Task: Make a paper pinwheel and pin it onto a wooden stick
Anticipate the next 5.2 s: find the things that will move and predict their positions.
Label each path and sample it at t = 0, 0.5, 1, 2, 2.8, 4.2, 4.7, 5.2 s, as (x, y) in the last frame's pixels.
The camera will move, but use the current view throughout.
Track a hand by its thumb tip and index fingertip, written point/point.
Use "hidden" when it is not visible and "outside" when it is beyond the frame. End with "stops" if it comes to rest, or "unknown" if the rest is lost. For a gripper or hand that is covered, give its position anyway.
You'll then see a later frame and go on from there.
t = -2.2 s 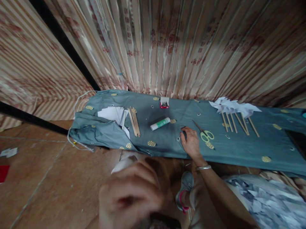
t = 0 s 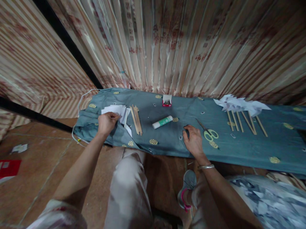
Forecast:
white paper square: (113, 111) (114, 111) (128, 107) (198, 126) (193, 132) (196, 132) stops
left hand: (119, 116)/(118, 118) (115, 114)/(115, 117) (116, 101)/(114, 105) (181, 129)/(179, 128) (176, 140)/(178, 138) (182, 140)/(179, 139) (178, 137)/(178, 138) (175, 135)/(176, 136)
right hand: (184, 131)/(183, 128) (184, 131)/(182, 128) (184, 131)/(182, 128) (195, 131)/(190, 129) (199, 137)/(192, 133) (198, 146)/(191, 150) stops

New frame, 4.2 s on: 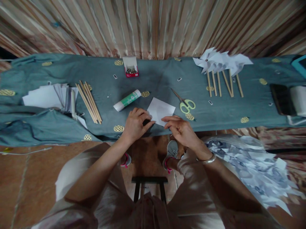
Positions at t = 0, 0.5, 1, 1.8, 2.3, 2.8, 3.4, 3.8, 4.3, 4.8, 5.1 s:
left hand: (154, 121)/(151, 120) (149, 118)/(149, 119) (145, 116)/(148, 117) (160, 128)/(162, 118) (160, 128)/(162, 123) (162, 126)/(163, 124) (158, 128)/(160, 127) (154, 124)/(156, 122) (150, 124)/(153, 118) (156, 135)/(165, 125) (157, 135)/(163, 125)
right hand: (171, 125)/(164, 131) (172, 126)/(163, 129) (171, 126)/(164, 129) (173, 125)/(165, 111) (175, 126)/(165, 116) (180, 123)/(169, 114) (171, 124)/(169, 123) (168, 115)/(167, 117) (162, 110)/(161, 111) stops

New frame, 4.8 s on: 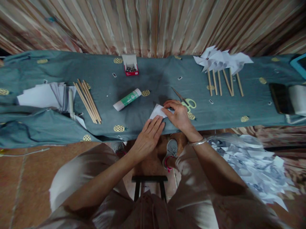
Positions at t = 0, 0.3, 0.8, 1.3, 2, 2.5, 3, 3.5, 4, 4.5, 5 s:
left hand: (157, 135)/(165, 125) (158, 135)/(164, 124) (158, 134)/(163, 124) (158, 134)/(163, 124) (158, 135)/(163, 124) (155, 135)/(162, 124) (147, 139)/(152, 128) (145, 140)/(150, 128) (145, 138)/(150, 126) (155, 122)/(164, 108) (158, 119)/(160, 119)
right hand: (162, 109)/(162, 110) (162, 109)/(162, 110) (163, 108)/(162, 110) (163, 108)/(162, 109) (163, 107)/(162, 106) (168, 111)/(169, 102) (176, 112)/(175, 103) (176, 112)/(181, 102) (167, 114)/(167, 111) (163, 118)/(161, 119) (172, 121)/(164, 115)

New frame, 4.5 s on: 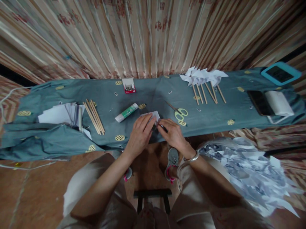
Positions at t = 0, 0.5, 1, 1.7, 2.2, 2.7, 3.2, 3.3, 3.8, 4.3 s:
white paper square: (153, 117) (156, 121) (155, 130) (152, 127) (150, 127) (150, 127) (150, 127) stops
left hand: (151, 130)/(156, 117) (153, 127)/(155, 127) (149, 139)/(152, 137) (149, 140)/(156, 132) (154, 144)/(159, 133) (154, 142)/(159, 131) (154, 142)/(159, 131) (154, 142)/(159, 131) (154, 143)/(158, 130) (151, 143)/(156, 131)
right hand: (158, 126)/(156, 127) (166, 128)/(158, 124) (165, 132)/(161, 132) (160, 127)/(161, 130) (159, 126)/(160, 129) (160, 126)/(161, 128) (159, 125)/(161, 128) (159, 125)/(161, 128) (159, 126)/(161, 127) (161, 127)/(161, 126)

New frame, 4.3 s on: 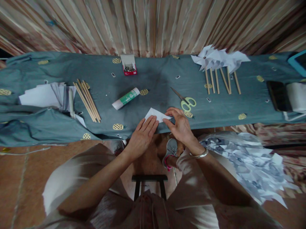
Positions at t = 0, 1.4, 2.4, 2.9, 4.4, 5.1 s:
white paper square: (154, 116) (150, 109) (146, 91) (125, 80) (132, 88) (134, 90)
green-handled scissors: (185, 101) (185, 101) (175, 102) (165, 111) (153, 118) (153, 118)
left hand: (152, 134)/(158, 122) (141, 109)/(145, 112) (140, 93)/(137, 100) (121, 83)/(121, 86) (127, 90)/(126, 96) (130, 92)/(128, 97)
right hand: (164, 118)/(165, 116) (162, 112)/(160, 113) (176, 108)/(176, 102) (159, 112)/(155, 110) (148, 128)/(144, 121) (147, 126)/(146, 121)

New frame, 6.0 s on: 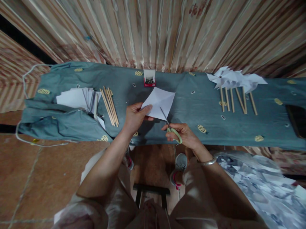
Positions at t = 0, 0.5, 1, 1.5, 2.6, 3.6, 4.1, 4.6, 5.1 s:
white paper square: (159, 103) (160, 104) (160, 104) (159, 105) (169, 118) (172, 105) (161, 97) stops
green-handled scissors: (170, 128) (170, 128) (170, 127) (170, 128) (198, 109) (189, 112) (183, 123) (173, 129) (173, 128)
left hand: (155, 106)/(151, 110) (156, 107)/(152, 111) (155, 107)/(152, 111) (155, 107)/(151, 111) (163, 118)/(160, 120) (174, 116)/(171, 116) (168, 107)/(163, 110) (166, 108)/(163, 111) (166, 109)/(164, 113)
right hand: (164, 136)/(162, 132) (163, 136)/(162, 132) (163, 135)/(163, 132) (162, 136)/(163, 133) (183, 117)/(188, 110) (175, 117)/(181, 116) (173, 125)/(172, 124) (165, 134)/(166, 134) (165, 134)/(166, 135)

